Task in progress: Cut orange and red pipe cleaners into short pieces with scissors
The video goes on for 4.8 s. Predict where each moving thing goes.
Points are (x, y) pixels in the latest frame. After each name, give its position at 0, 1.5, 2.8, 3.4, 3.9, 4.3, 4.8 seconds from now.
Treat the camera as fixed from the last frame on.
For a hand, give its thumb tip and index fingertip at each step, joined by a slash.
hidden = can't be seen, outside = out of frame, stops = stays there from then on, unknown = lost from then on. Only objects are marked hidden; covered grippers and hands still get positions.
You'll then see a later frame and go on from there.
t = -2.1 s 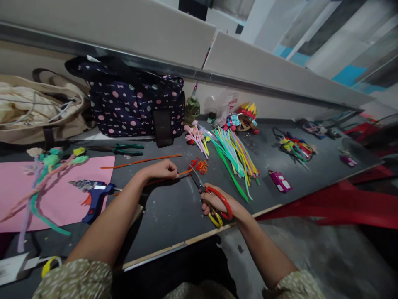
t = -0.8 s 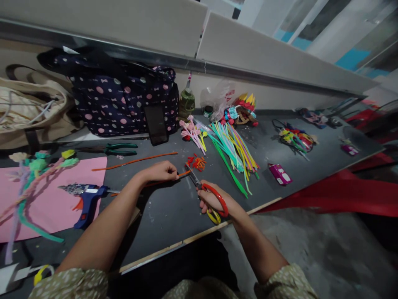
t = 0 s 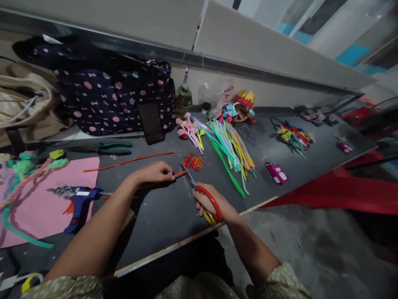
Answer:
right hand: (192, 191)/(195, 197) (201, 200)/(195, 193) (200, 197)/(197, 200) (198, 196)/(195, 200) (197, 196)/(196, 199) (195, 196)/(194, 197) (191, 191)/(192, 197)

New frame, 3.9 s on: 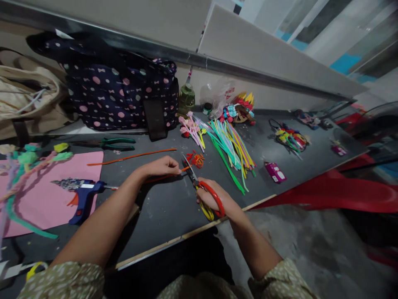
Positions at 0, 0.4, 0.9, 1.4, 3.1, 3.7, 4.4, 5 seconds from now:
right hand: (200, 191)/(198, 194) (198, 190)/(196, 192) (194, 186)/(194, 192) (197, 185)/(196, 192) (201, 190)/(198, 192) (198, 189)/(197, 193) (196, 186)/(197, 193) (194, 183)/(196, 192)

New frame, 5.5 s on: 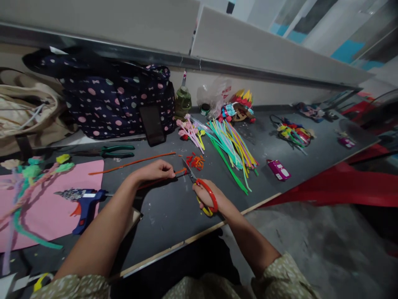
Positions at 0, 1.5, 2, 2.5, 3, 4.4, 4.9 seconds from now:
left hand: (176, 177)/(169, 181) (180, 177)/(172, 181) (183, 178)/(176, 183) (185, 179)/(178, 184) (181, 179)/(175, 184) (170, 157)/(167, 162) (168, 159)/(168, 161)
right hand: (193, 186)/(196, 197) (202, 198)/(199, 200) (201, 197)/(199, 198) (200, 196)/(197, 197) (198, 195)/(194, 194) (197, 198)/(193, 184) (185, 162)/(177, 157)

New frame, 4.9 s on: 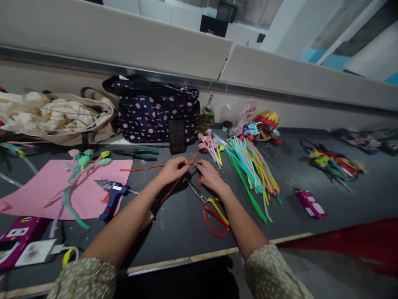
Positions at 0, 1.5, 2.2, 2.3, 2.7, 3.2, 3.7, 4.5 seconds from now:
scissors with red and yellow handles: (207, 205) (207, 205) (209, 204) (208, 203) (207, 203) (212, 205) (212, 204) (225, 206)
orange pipe cleaner: (179, 178) (180, 165) (183, 167) (182, 167) (182, 174) (182, 172) (179, 170) (180, 177)
left hand: (188, 167)/(187, 169) (187, 164)/(185, 167) (189, 165)/(187, 167) (188, 164)/(186, 167) (188, 171)/(187, 174) (187, 169)/(186, 172) (183, 165)/(182, 169) (188, 174)/(186, 178)
right hand: (202, 173)/(195, 167) (217, 165)/(210, 159) (217, 220)/(216, 206) (214, 217)/(214, 201) (212, 213)/(211, 200) (212, 210)/(212, 204) (214, 221)/(215, 207) (221, 220)/(220, 207)

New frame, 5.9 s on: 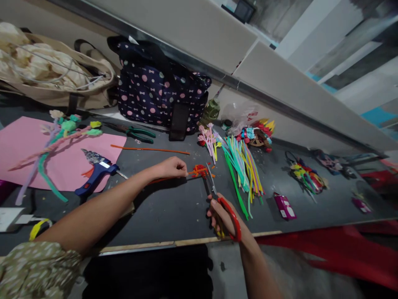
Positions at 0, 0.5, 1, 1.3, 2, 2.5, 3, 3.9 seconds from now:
orange pipe cleaner: (179, 176) (180, 179) (182, 180) (181, 181) (170, 188) (169, 188) (168, 190) (174, 188)
left hand: (187, 175)/(184, 179) (188, 181)/(185, 184) (190, 181)/(185, 184) (190, 182)/(184, 185) (185, 186)/(178, 186) (185, 187)/(177, 186) (183, 187)/(176, 186) (187, 185)/(178, 184)
right hand: (212, 199)/(208, 199) (209, 200)/(205, 200) (210, 199)/(206, 200) (209, 199)/(205, 201) (204, 199)/(204, 204) (202, 199)/(204, 204) (203, 198)/(204, 204) (211, 207)/(207, 199)

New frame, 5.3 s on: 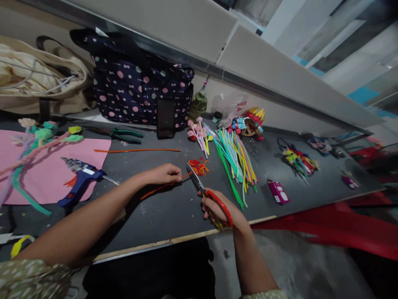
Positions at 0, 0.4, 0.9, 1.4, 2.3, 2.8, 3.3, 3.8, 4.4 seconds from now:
orange pipe cleaner: (167, 185) (166, 186) (165, 187) (167, 187) (161, 191) (163, 188) (166, 185) (169, 184) (170, 186)
left hand: (184, 181)/(177, 184) (182, 181)/(176, 184) (179, 183)/(173, 184) (179, 183)/(172, 185) (175, 186)/(170, 185) (176, 183)/(173, 182) (183, 179)/(177, 181) (184, 178)/(179, 182) (188, 179)/(181, 183)

